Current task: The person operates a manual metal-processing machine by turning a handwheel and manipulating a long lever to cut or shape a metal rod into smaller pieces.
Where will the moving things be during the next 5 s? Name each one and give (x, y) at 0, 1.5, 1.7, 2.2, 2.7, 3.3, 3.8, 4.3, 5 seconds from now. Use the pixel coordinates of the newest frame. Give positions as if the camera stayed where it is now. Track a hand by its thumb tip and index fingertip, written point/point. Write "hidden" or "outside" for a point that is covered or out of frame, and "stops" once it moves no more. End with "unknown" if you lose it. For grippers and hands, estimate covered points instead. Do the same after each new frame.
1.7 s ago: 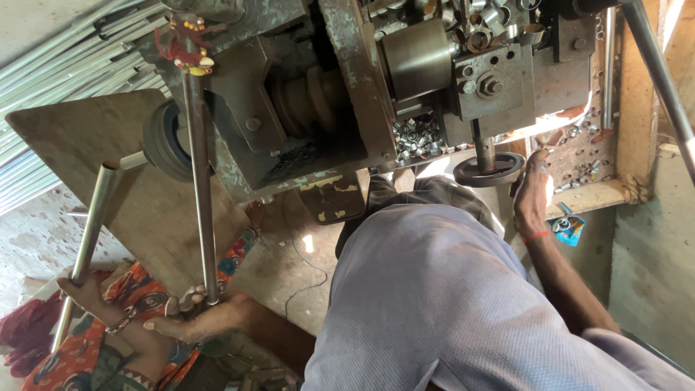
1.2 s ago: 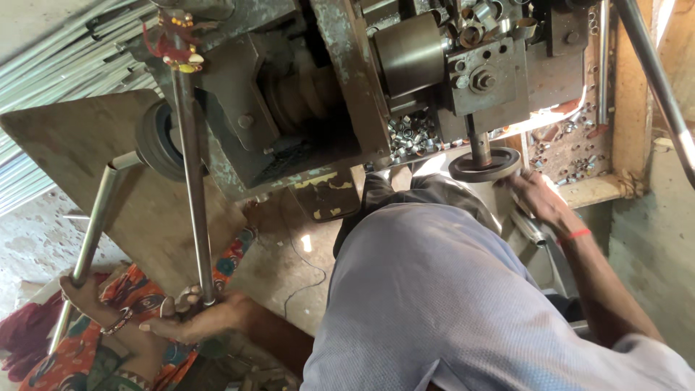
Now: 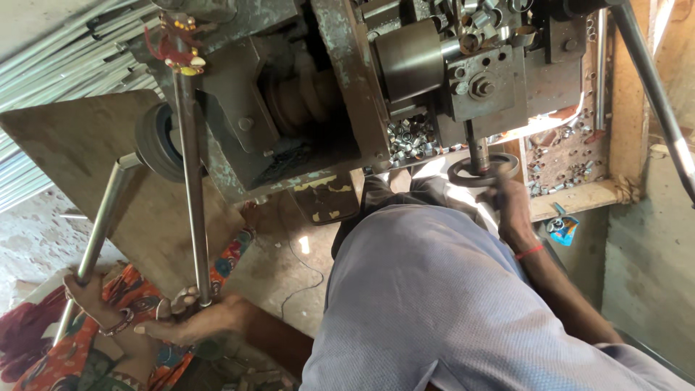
left hand: (135, 332)/(168, 306) (148, 326)/(174, 305) (154, 327)/(184, 309) (136, 327)/(167, 308) (138, 327)/(167, 306) (137, 329)/(168, 307) (146, 330)/(171, 307) (138, 326)/(164, 307) (139, 326)/(167, 304)
right hand: (494, 157)/(479, 184) (467, 174)/(459, 168) (477, 169)/(471, 162) (473, 186)/(462, 173) (543, 142)/(501, 169) (453, 176)/(451, 183) (465, 187)/(457, 177) (474, 178)/(464, 184) (541, 148)/(526, 148)

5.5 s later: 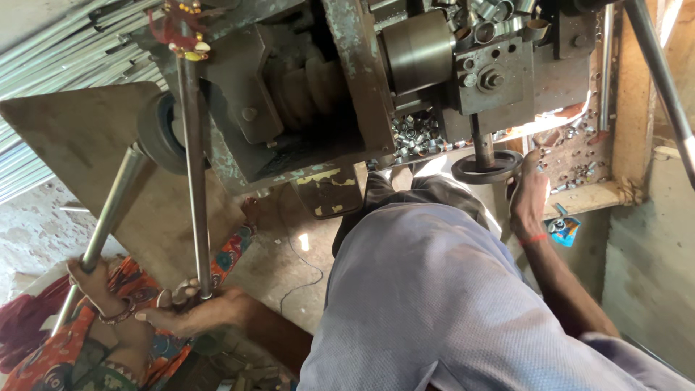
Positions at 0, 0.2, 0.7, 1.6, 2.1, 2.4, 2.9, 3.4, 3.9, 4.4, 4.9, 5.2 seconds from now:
left hand: (138, 317)/(167, 297) (137, 317)/(164, 295) (152, 315)/(176, 299) (137, 319)/(169, 300) (141, 321)/(169, 298) (140, 319)/(170, 297) (139, 320)/(166, 301) (181, 298)/(145, 312) (139, 330)/(164, 302) (134, 326)/(163, 299) (136, 323)/(165, 299) (140, 322)/(165, 298)
right hand: (525, 153)/(500, 179) (453, 170)/(453, 186) (463, 171)/(461, 169) (518, 151)/(493, 173) (549, 143)/(532, 135) (470, 167)/(466, 190) (462, 191)/(463, 202) (453, 183)/(443, 175) (462, 187)/(451, 187) (475, 170)/(465, 184) (542, 140)/(504, 165) (537, 148)/(506, 173)

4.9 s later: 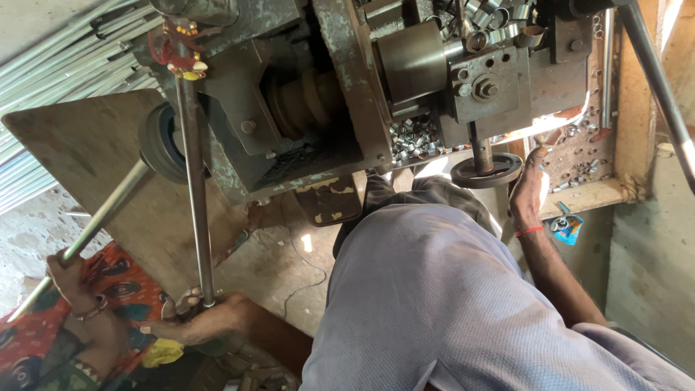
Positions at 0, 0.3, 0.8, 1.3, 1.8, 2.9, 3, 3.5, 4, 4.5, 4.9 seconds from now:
left hand: (142, 330)/(169, 306) (145, 329)/(169, 305) (147, 330)/(168, 304) (156, 331)/(177, 310) (146, 328)/(171, 308) (147, 327)/(166, 305) (147, 323)/(167, 304) (163, 328)/(181, 304) (147, 327)/(170, 304) stops
right hand: (541, 143)/(503, 167) (536, 151)/(506, 175) (492, 175)/(478, 174) (464, 176)/(460, 173) (460, 187)/(460, 179) (451, 177)/(459, 191) (466, 168)/(469, 177) (470, 165)/(463, 163) (482, 174)/(477, 169) (548, 148)/(512, 173) (552, 148)/(514, 158)

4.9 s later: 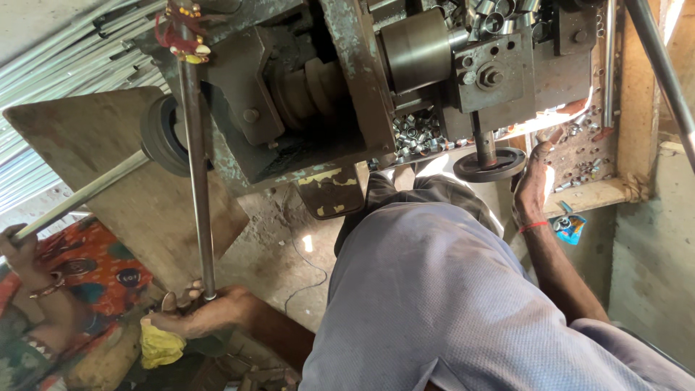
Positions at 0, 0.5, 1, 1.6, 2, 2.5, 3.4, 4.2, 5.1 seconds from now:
left hand: (148, 322)/(169, 299) (145, 324)/(171, 299) (205, 292)/(177, 310) (148, 322)/(170, 297) (145, 324)/(171, 300) (145, 324)/(175, 303) (158, 325)/(180, 301) (145, 326)/(172, 300) (150, 327)/(169, 299)
right hand: (556, 142)/(518, 153) (481, 157)/(472, 155) (477, 168)/(476, 162) (470, 181)/(459, 177) (551, 140)/(509, 163) (524, 145)/(510, 179) (475, 165)/(474, 169) (541, 147)/(507, 161) (465, 163)/(464, 167)

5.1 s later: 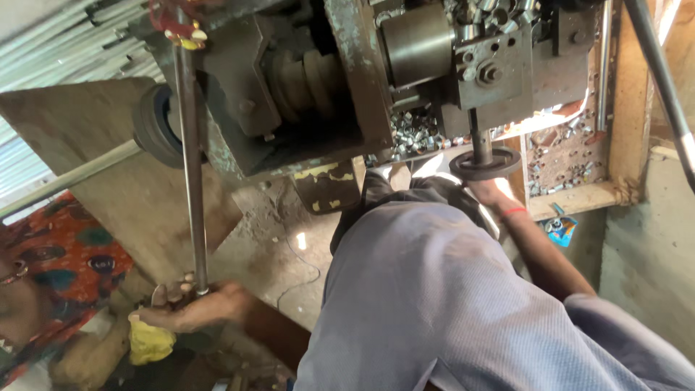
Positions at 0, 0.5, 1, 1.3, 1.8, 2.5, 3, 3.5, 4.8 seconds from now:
left hand: (140, 320)/(160, 292) (199, 281)/(167, 304) (137, 318)/(163, 293) (137, 318)/(162, 291) (137, 319)/(163, 291) (134, 317)/(159, 294) (144, 321)/(166, 296) (134, 318)/(163, 294) (134, 319)/(163, 296)
right hand: (461, 162)/(460, 166) (472, 168)/(470, 166) (483, 166)/(477, 170) (496, 158)/(482, 179) (547, 138)/(520, 132) (494, 163)/(481, 176) (457, 167)/(464, 169) (461, 175)/(458, 172) (491, 161)/(477, 159)

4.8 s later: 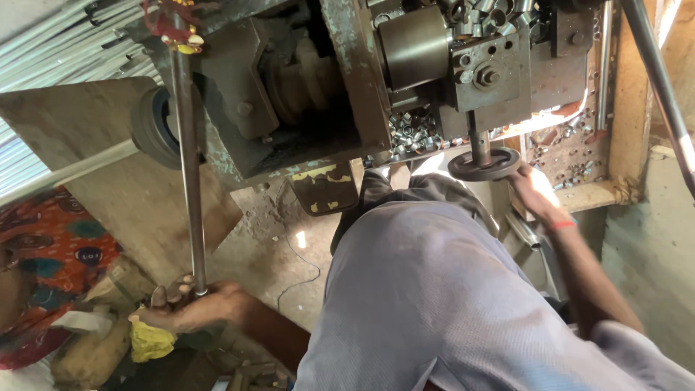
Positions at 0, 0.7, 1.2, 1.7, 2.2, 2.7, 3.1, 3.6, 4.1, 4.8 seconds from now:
left hand: (134, 319)/(162, 296) (129, 320)/(160, 296) (136, 322)/(161, 292) (138, 316)/(163, 292) (136, 317)/(163, 297) (153, 321)/(172, 297) (131, 322)/(164, 297) stops
right hand: (490, 161)/(476, 160) (469, 181)/(459, 180) (500, 153)/(484, 175) (544, 134)/(507, 147) (459, 164)/(458, 170) (474, 160)/(475, 163) (484, 168)/(461, 165) (531, 148)/(498, 169) (547, 137)/(525, 131) (479, 184)/(465, 188)

